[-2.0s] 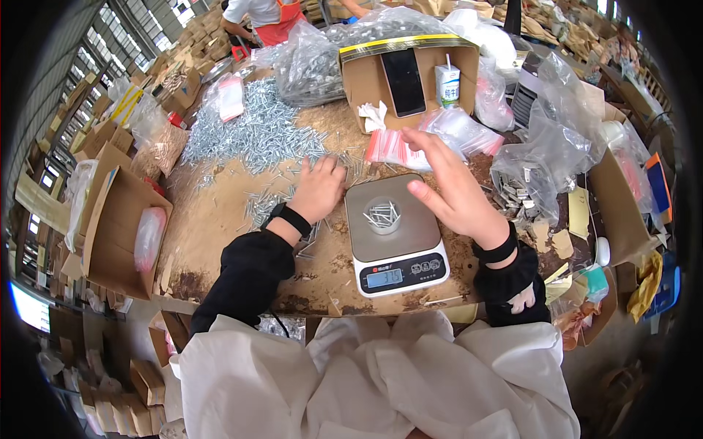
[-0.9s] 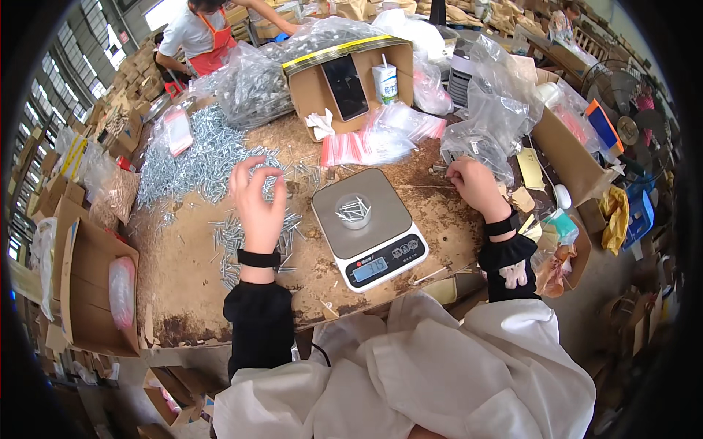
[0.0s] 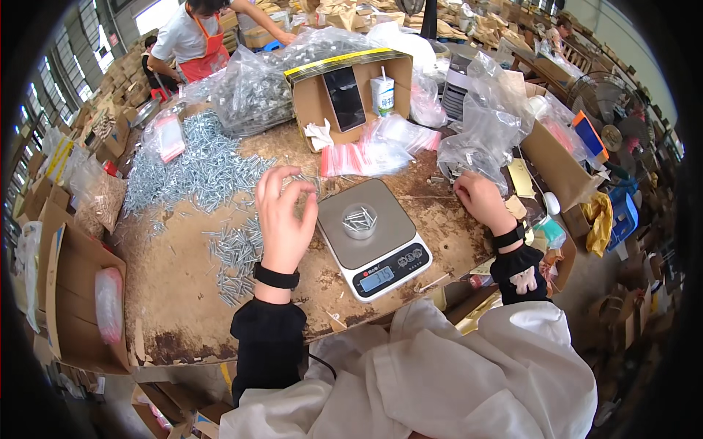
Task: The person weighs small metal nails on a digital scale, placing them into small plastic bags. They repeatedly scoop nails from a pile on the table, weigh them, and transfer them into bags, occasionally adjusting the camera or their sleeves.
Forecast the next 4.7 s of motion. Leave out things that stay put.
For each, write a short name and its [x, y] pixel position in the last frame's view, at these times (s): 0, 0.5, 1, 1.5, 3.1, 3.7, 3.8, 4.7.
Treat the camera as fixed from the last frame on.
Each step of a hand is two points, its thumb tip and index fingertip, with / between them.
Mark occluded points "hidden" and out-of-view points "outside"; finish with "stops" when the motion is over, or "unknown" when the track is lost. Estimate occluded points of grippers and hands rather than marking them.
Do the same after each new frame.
small clear zip bag: hidden hidden hidden [374, 156] [343, 193] [354, 221] [359, 224] [338, 245]
small rectangular metal piece: [455, 187] [426, 184] [356, 217] [356, 217] [356, 217] hidden hidden hidden
left hand: [309, 196]/[307, 193] [312, 201]/[310, 196] [303, 195]/[301, 193] [309, 202]/[309, 197] [330, 212]/[329, 219] [362, 239]/[357, 240] [358, 236]/[354, 246] [345, 228]/[337, 196]
right hand: [461, 190]/[461, 188] [429, 189]/[431, 182] [373, 144]/[382, 143] [381, 167]/[390, 168] [365, 193]/[376, 188] [363, 226]/[350, 219] [365, 225]/[358, 218] [368, 253]/[360, 248]

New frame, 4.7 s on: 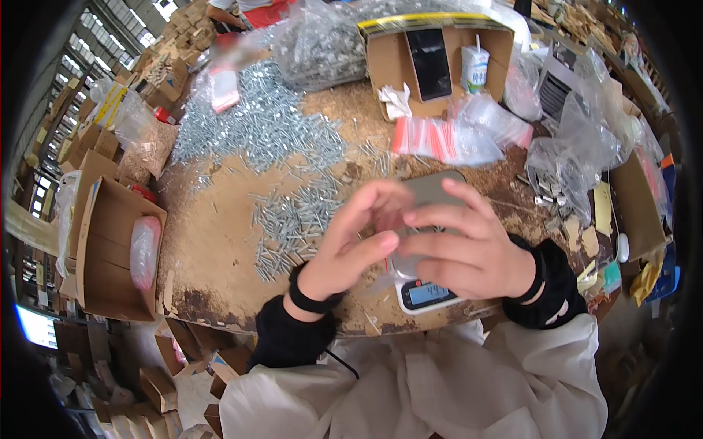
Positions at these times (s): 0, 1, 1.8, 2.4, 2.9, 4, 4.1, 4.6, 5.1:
small clear plastic cup: hidden [433, 203] [445, 241] [462, 179] [451, 198] stops
small clear zip bag: [395, 258] [373, 214] [413, 253] [426, 246] [332, 218] [351, 227] [351, 225] [351, 216] [349, 213]
batch of silver nails: hidden [434, 207] [429, 232] [426, 249] [338, 243] [354, 250] [355, 247] [352, 240] [351, 241]
left hand: [408, 242]/[408, 195] [402, 214]/[379, 158] [453, 275]/[436, 188] [446, 271]/[445, 188] [351, 209]/[304, 119] [372, 216]/[335, 128] [376, 211]/[339, 126] [376, 197]/[343, 119] [372, 191]/[336, 116]
right hand: [428, 274]/[421, 266] [441, 227]/[419, 141] [435, 253]/[420, 187] [464, 189]/[453, 155] [401, 275]/[394, 257] [405, 303]/[403, 294] [395, 311]/[393, 300] [378, 309]/[361, 293] [366, 283]/[362, 274]

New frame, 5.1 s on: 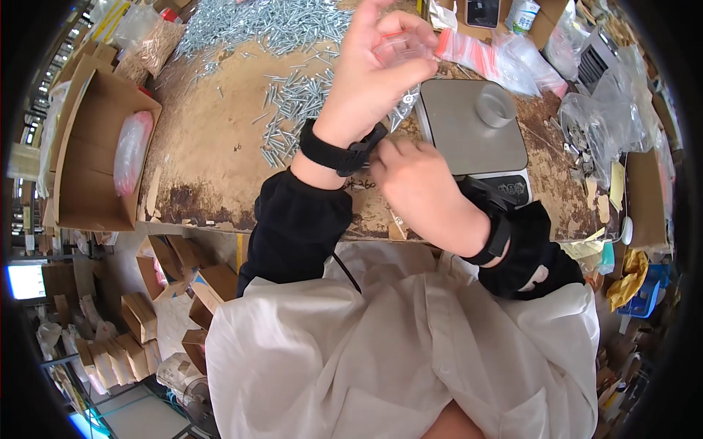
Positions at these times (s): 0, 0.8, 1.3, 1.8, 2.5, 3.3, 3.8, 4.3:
small clear plastic cup: [495, 108] [495, 108] [495, 108] [495, 108] [537, 49] [515, 69] [498, 108] [495, 111]
small clear zip bag: [403, 82] [449, 100] [472, 125] [489, 118] [488, 114] [493, 121] [495, 136] [497, 152]
batch of silver nails: [401, 112] [446, 132] [477, 148] [484, 137] [484, 133] [486, 140] [478, 151] [491, 163]
left hand: [430, 67]/outside [469, 131]/[459, 22] [480, 139]/[472, 37] [456, 107]/[455, 60] [449, 99]/[450, 66] [478, 113]/[477, 66] [479, 116]/[481, 106] [469, 126]/[468, 123]
right hand: [391, 181]/[387, 171] [482, 105]/[481, 88] [485, 127]/[498, 111] [512, 128]/[507, 101] [540, 75]/[553, 71] [518, 94]/[531, 88] [491, 152]/[496, 103] [518, 147]/[528, 141]

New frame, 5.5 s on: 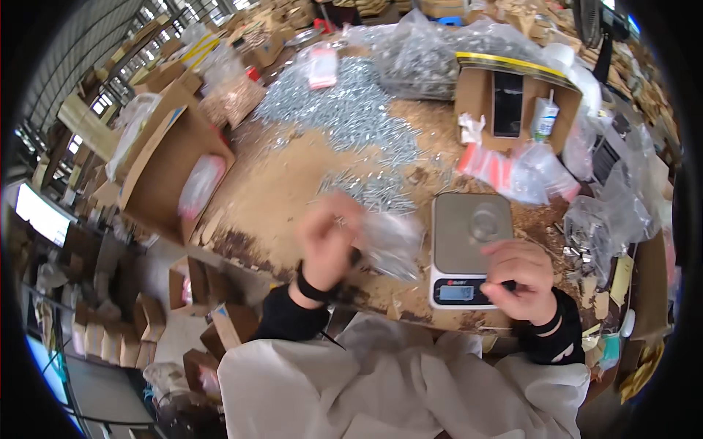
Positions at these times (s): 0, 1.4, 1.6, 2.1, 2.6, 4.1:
batch of silver nails: hidden [379, 184] [378, 171] [473, 227] stops
left hand: [353, 222]/[352, 221] [392, 190]/[383, 175] [389, 164]/[380, 160] [491, 195]/[489, 195] [485, 201]/[484, 201] [425, 175]/[421, 174]
right hand: [477, 284]/[492, 284] [491, 230]/[495, 215] [484, 238]/[492, 201] [466, 245]/[475, 210] [465, 247]/[478, 210] [501, 250]/[507, 243]

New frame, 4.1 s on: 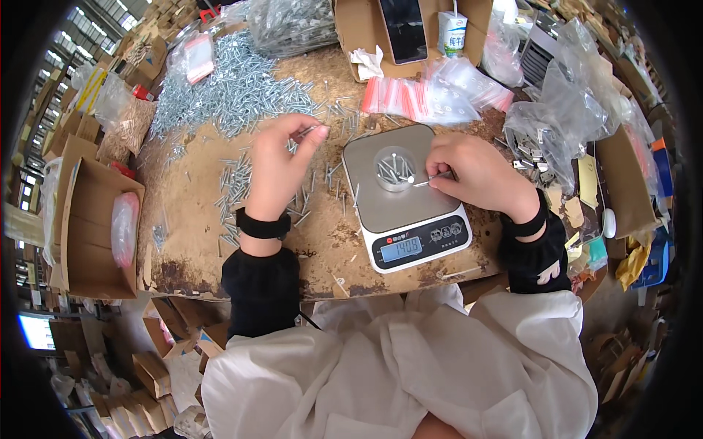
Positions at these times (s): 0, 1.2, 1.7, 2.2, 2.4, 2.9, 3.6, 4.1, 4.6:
single silver nail: [309, 130] [367, 156] [367, 156] [367, 156] [370, 157] [381, 158] [378, 159] hidden hidden
left hand: [322, 131]/[318, 130] [336, 144]/[322, 145] [367, 195]/[361, 152] [343, 156]/[344, 141] [360, 156]/[354, 152] [371, 161]/[377, 151] [363, 163]/[377, 144] [372, 148]/[368, 121] [368, 148]/[360, 110]
right hand: [440, 185]/[444, 176] [429, 130]/[421, 111] [432, 131]/[429, 121] [433, 138]/[429, 129] [432, 138]/[430, 129] [457, 114]/[454, 95] [449, 132]/[446, 115] [453, 137]/[450, 132] [452, 119]/[454, 112]

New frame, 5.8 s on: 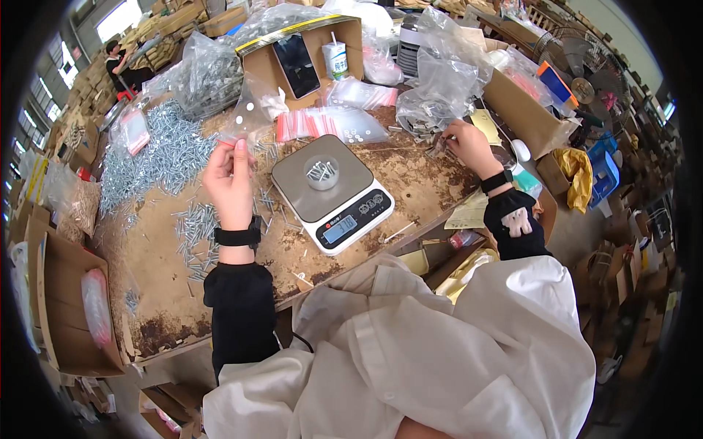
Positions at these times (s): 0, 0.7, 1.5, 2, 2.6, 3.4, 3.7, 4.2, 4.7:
small clear plastic cup: [322, 173] [322, 173] [322, 173] [322, 173] [322, 173] [322, 173] [323, 172] [332, 184] [331, 138]
small clear zip bag: [250, 113] [254, 134] [263, 151] [290, 212] [301, 207] [261, 178] [275, 177] [288, 184] [302, 192]
batch of silver nails: [322, 172] [322, 172] [322, 172] [322, 172] [322, 172] [322, 172] [322, 174] [313, 182] [304, 190]
small rectangular metal piece: [445, 139] [320, 176] [319, 163] [319, 163] [319, 163] [319, 163] [321, 165] hidden hidden
left hand: [240, 140]/[246, 138] [234, 157]/[235, 153] [272, 167]/[262, 181] [314, 208]/[301, 210] [302, 187]/[306, 193] [299, 180]/[270, 138] [296, 179]/[275, 138] [354, 209]/[318, 158] [327, 203]/[298, 143]
right hand: [452, 140]/[447, 134] [328, 177]/[325, 168] [387, 79]/[382, 72] [311, 191]/[304, 182] [318, 188]/[315, 176] [322, 183]/[292, 113] [341, 193]/[290, 146] [333, 209]/[292, 150] [319, 149]/[306, 131]

